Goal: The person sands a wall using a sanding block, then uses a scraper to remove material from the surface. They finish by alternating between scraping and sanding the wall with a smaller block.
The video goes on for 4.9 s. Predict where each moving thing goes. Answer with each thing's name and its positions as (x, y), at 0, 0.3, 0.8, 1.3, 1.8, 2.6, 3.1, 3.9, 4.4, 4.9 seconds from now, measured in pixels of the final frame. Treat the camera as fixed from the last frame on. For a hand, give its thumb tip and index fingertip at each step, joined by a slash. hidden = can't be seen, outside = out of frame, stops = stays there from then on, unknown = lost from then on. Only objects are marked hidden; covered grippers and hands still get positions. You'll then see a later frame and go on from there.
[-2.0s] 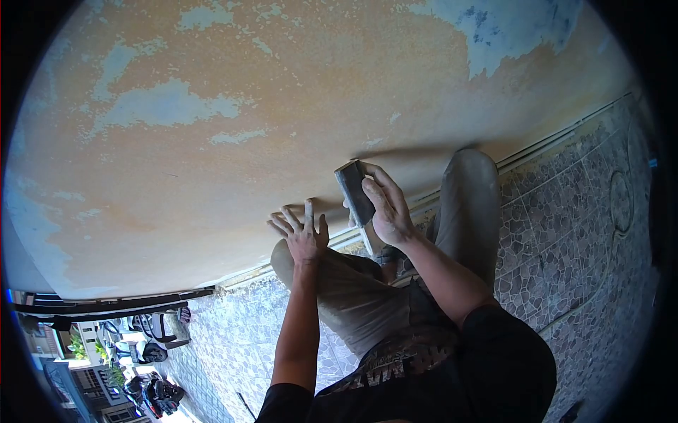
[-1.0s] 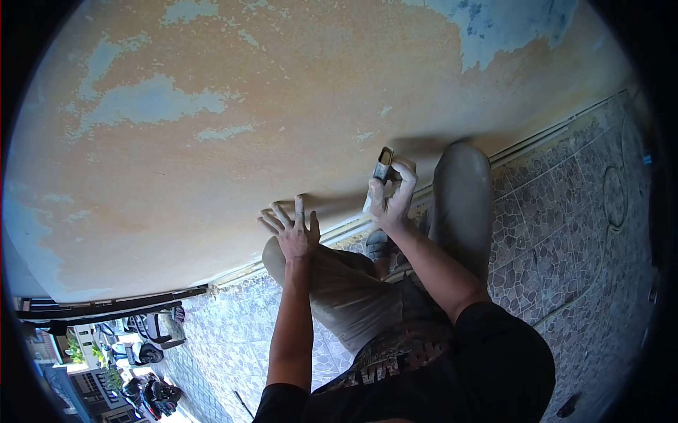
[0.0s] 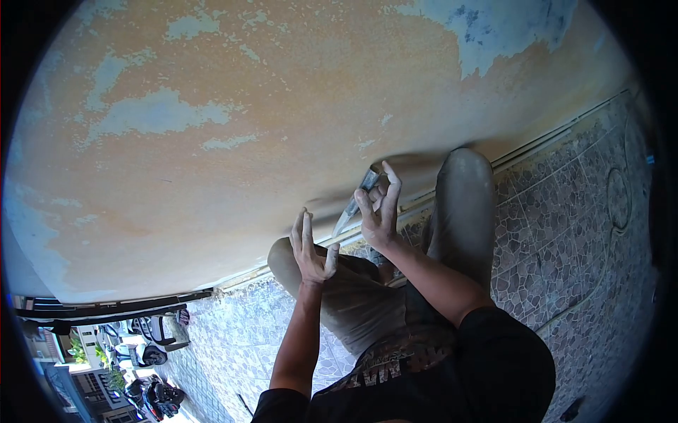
sanding block wrapped in dark sandpaper: (358, 199) (360, 201) (366, 202) (383, 184) (378, 181) (375, 173) (369, 173) (375, 184) (374, 187) (366, 162)
left hand: (341, 243)/(305, 213) (348, 238)/(342, 219) (361, 248)/(356, 223) (318, 216)/(305, 197) (326, 216)/(306, 197) (322, 214)/(308, 197) (321, 218)/(309, 201) stops
right hand: (361, 193)/(382, 166) (369, 186)/(378, 172) (367, 203)/(371, 193) (372, 193)/(391, 181) (370, 185)/(385, 174) (364, 183)/(382, 172) (358, 181)/(382, 165) (369, 188)/(385, 173) (365, 193)/(383, 177) (352, 173)/(380, 153)

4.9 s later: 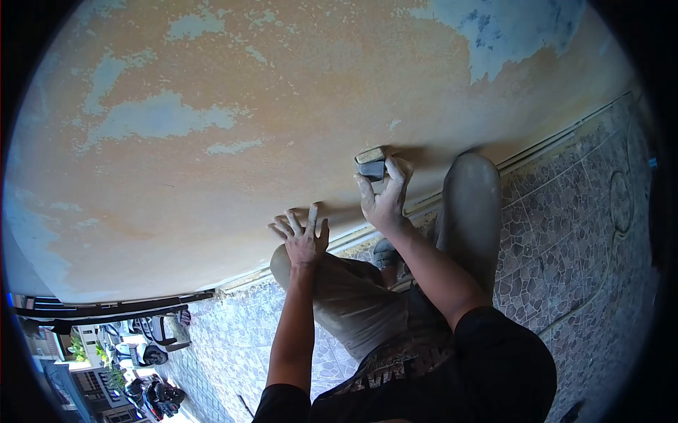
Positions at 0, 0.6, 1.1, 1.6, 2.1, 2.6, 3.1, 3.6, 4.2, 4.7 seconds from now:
sanding block wrapped in dark sandpaper: (372, 167) (379, 190) (377, 185) (372, 172) (373, 163) (377, 165) (374, 183) (376, 185) (366, 163) (378, 152)
right hand: (357, 178)/(386, 157) (368, 196)/(389, 181) (367, 192)/(390, 175) (358, 178)/(386, 159) (357, 176)/(387, 153) (360, 171)/(393, 155) (366, 184)/(392, 170) (366, 191)/(387, 175) (353, 173)/(380, 149) (359, 160)/(393, 137)

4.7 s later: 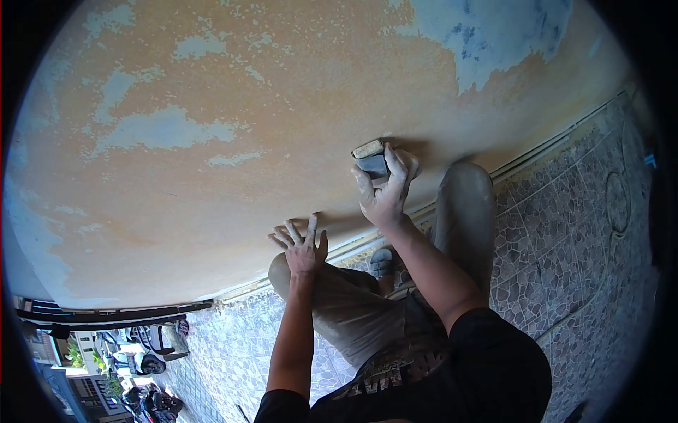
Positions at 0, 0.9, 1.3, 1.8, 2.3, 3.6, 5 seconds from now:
sanding block wrapped in dark sandpaper: (371, 163) (365, 181) (367, 176) (367, 190) (369, 197) (373, 191) (362, 200)
right hand: (354, 171)/(385, 148) (353, 187)/(375, 168) (351, 183)/(378, 163) (360, 194)/(377, 177) (360, 202)/(376, 183) (363, 194)/(387, 177) (353, 203)/(368, 185)

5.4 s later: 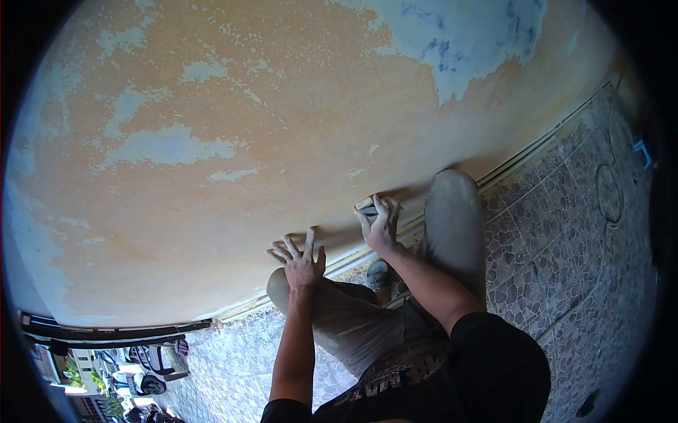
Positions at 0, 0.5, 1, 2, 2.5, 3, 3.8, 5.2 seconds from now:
sanding block wrapped in dark sandpaper: (367, 208) (358, 216) (352, 205) (354, 190) (367, 187) (358, 206) (360, 199) (353, 212)
right hand: (358, 211)/(374, 193) (351, 223)/(361, 203) (348, 211)/(359, 191) (341, 200)/(361, 175) (352, 191)/(378, 173) (351, 211)/(366, 192) (352, 204)/(376, 186) (347, 219)/(358, 200)

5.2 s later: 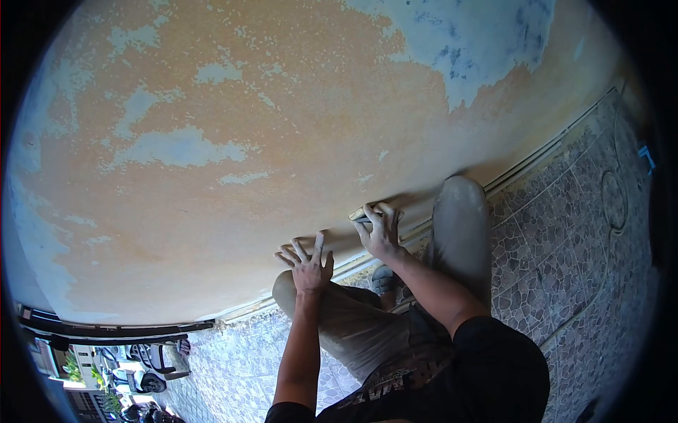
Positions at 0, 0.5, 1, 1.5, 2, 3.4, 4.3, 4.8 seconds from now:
sanding block wrapped in dark sandpaper: (361, 217) (355, 209) (369, 194) (361, 211) (362, 216) (359, 208) (361, 218) (363, 215)
right hand: (355, 224)/(366, 205) (350, 218)/(362, 198) (355, 199)/(385, 183) (354, 217)/(368, 200) (354, 222)/(369, 204) (344, 218)/(363, 197) (356, 222)/(365, 207) (354, 221)/(368, 202)

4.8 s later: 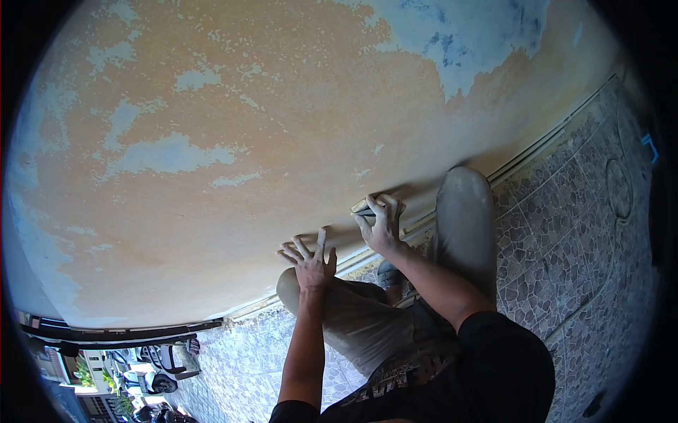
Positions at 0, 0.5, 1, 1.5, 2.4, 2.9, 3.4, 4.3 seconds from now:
sanding block wrapped in dark sandpaper: (363, 209) (364, 203) (402, 191) (386, 199) (394, 194) (398, 216) (404, 217) (409, 225)
left hand: (333, 248)/(322, 228) (333, 249)/(322, 229) (334, 250)/(321, 228) (332, 251)/(322, 229) (334, 253)/(316, 229) (357, 246)/(337, 221) (378, 237)/(375, 209) (384, 261)/(352, 231)
right hand: (355, 216)/(368, 196) (353, 211)/(368, 191) (417, 176)/(424, 177) (406, 183)/(410, 190) (412, 175)/(414, 182) (414, 189)/(405, 197) (416, 191)/(414, 195) (407, 198)/(406, 203)

